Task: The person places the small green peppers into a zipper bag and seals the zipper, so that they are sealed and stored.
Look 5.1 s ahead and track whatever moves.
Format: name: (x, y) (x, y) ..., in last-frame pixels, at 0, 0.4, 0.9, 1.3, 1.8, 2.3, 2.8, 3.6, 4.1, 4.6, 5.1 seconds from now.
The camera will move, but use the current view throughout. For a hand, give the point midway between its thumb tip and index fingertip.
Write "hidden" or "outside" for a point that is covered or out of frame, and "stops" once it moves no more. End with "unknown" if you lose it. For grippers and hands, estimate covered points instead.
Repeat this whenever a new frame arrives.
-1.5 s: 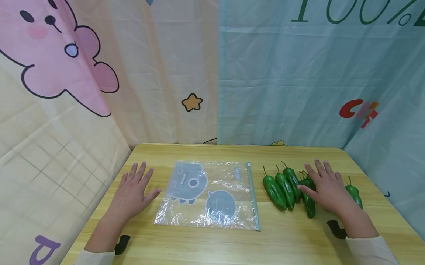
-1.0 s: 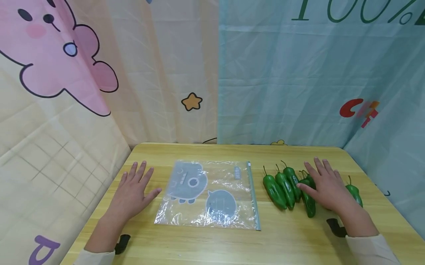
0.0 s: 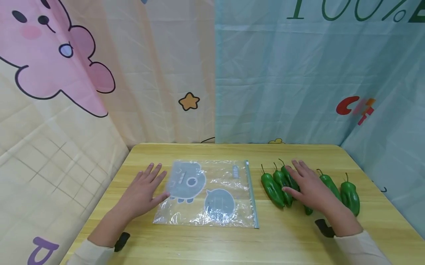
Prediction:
clear zipper bag with cartoon print: (207, 193) (207, 193) (207, 193) (207, 193) (207, 193) (207, 191) (206, 191) (202, 189) (200, 190) (199, 191) (191, 191)
left hand: (165, 185) (179, 186) (200, 179) (222, 183) (242, 185) (257, 189) (256, 193) (247, 192) (245, 193) (242, 192) (236, 191)
right hand: (285, 179) (277, 182) (271, 182) (266, 181) (263, 178) (265, 177) unknown

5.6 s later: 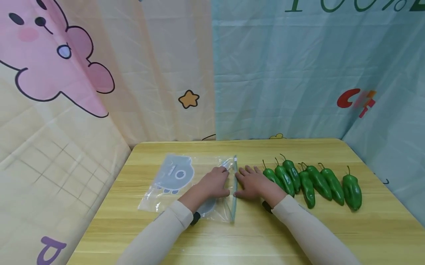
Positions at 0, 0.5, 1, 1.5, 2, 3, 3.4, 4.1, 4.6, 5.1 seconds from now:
left hand: (227, 183) (224, 188) (223, 178) (219, 171) (210, 168) (217, 175) (217, 176) (215, 175) (213, 175) (211, 172)

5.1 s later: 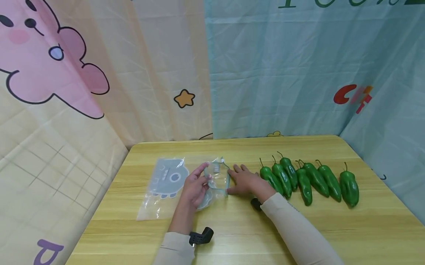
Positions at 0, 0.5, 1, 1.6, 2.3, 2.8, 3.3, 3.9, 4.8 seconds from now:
clear zipper bag with cartoon print: (184, 187) (184, 190) (185, 191) (186, 190) (187, 192) (185, 195) stops
left hand: (207, 171) (200, 171) (196, 170) (206, 172) (207, 176) (204, 180) stops
right hand: (226, 182) (226, 181) (225, 182) (226, 181) (242, 170) (262, 175) (265, 177) (261, 179) (258, 180)

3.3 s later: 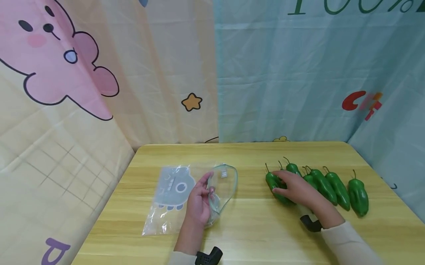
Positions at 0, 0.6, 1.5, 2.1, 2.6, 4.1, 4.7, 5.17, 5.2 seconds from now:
small green pepper: (278, 188) (273, 188) (270, 187) (270, 186) (266, 182) (250, 175) (240, 171) (234, 171) (233, 172)
right hand: (272, 182) (268, 184) (264, 185) (264, 182) (261, 180) (248, 167) (242, 164) (236, 164) (235, 164)

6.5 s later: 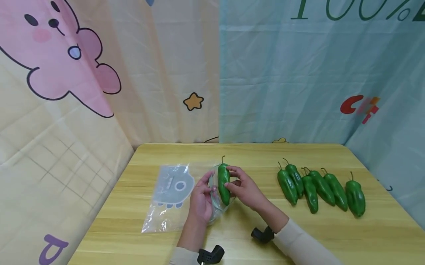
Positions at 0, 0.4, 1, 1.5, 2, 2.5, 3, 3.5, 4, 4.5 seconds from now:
clear zipper bag with cartoon print: (189, 197) (189, 197) (189, 196) (189, 197) (188, 199) (187, 203) stops
small green pepper: (224, 184) (225, 187) (225, 190) (225, 191) (224, 192) (224, 194) stops
right hand: (224, 177) (225, 180) (224, 182) (225, 183) (223, 186) (221, 189) (221, 191) (219, 194) (218, 194) (223, 186)

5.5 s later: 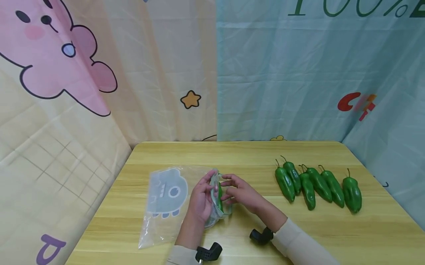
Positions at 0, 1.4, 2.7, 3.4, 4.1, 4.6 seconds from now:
right hand: (222, 184) (223, 181) (220, 181) (218, 183) (217, 185) (234, 177)

